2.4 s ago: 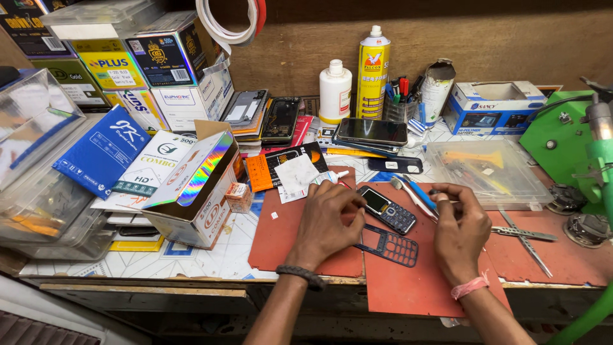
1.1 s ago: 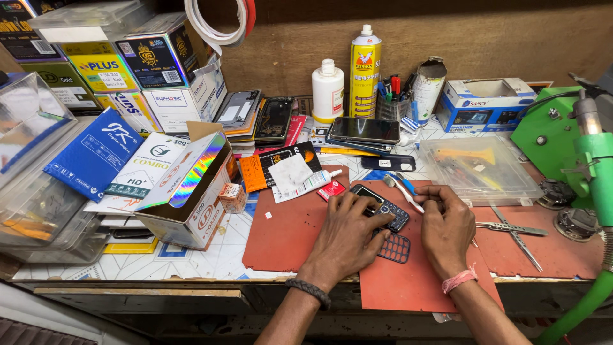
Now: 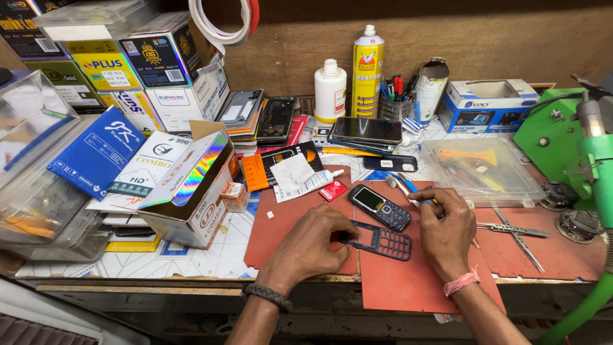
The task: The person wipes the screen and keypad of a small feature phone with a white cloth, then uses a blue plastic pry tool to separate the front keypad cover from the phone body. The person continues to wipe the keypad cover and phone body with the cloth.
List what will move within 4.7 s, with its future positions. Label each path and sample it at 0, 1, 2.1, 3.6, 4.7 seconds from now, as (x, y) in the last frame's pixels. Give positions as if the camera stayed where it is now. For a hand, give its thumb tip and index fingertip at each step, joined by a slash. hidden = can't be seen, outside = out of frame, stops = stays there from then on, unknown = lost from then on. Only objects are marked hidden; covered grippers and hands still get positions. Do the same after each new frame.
dark front keypad cover: (379, 241) (372, 207) (381, 204) (413, 185) (416, 186)
white cloth: (292, 172) (292, 172) (292, 172) (377, 194) (341, 175)
left hand: (340, 247)/(353, 235) (351, 174)/(353, 176) (350, 190)/(350, 186) (373, 206)/(374, 203) (343, 190)/(351, 174)
right hand: (424, 203)/(414, 198) (368, 228)/(376, 193) (380, 221)/(394, 193) (410, 196)/(427, 184) (410, 197)/(427, 186)

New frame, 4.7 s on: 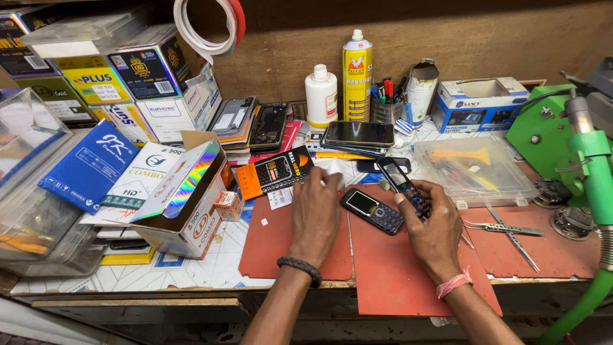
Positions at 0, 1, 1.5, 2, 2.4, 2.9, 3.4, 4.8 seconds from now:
dark front keypad cover: (404, 187) (388, 196) (363, 196) (349, 211) (351, 203) (372, 188) (377, 191) (371, 207)
white cloth: (330, 178) (281, 194) (347, 187) (310, 219) (306, 215) (265, 229) stops
left hand: (333, 193)/(340, 177) (311, 205)/(309, 198) (337, 192)/(349, 185) (313, 216)/(308, 208) (295, 228)/(297, 202) (336, 185)/(331, 168) (341, 184)/(341, 172) (340, 199)/(339, 195)
right hand: (398, 197)/(416, 187) (383, 209)/(403, 189) (368, 219)/(367, 180) (356, 237)/(355, 190) (362, 224)/(369, 181) (374, 205)/(388, 173) (371, 211)/(390, 182) (363, 227)/(381, 200)

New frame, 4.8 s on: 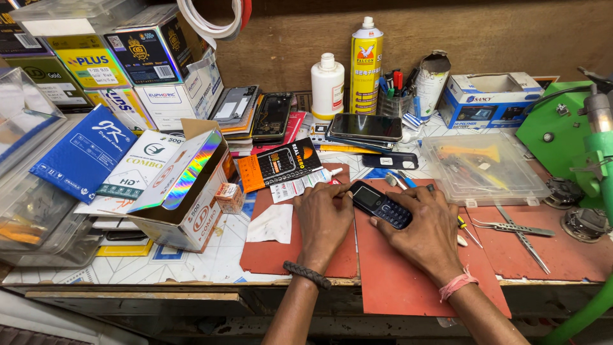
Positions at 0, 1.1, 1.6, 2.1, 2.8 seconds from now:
left hand: (348, 195)/(346, 190) (351, 199)/(348, 188) (356, 200)/(349, 190) (353, 182)/(349, 182) (354, 187)/(352, 175)
right hand: (372, 224)/(391, 197) (374, 224)/(391, 205) (375, 226)/(392, 204) (377, 225)/(388, 190) (390, 212)/(390, 186)

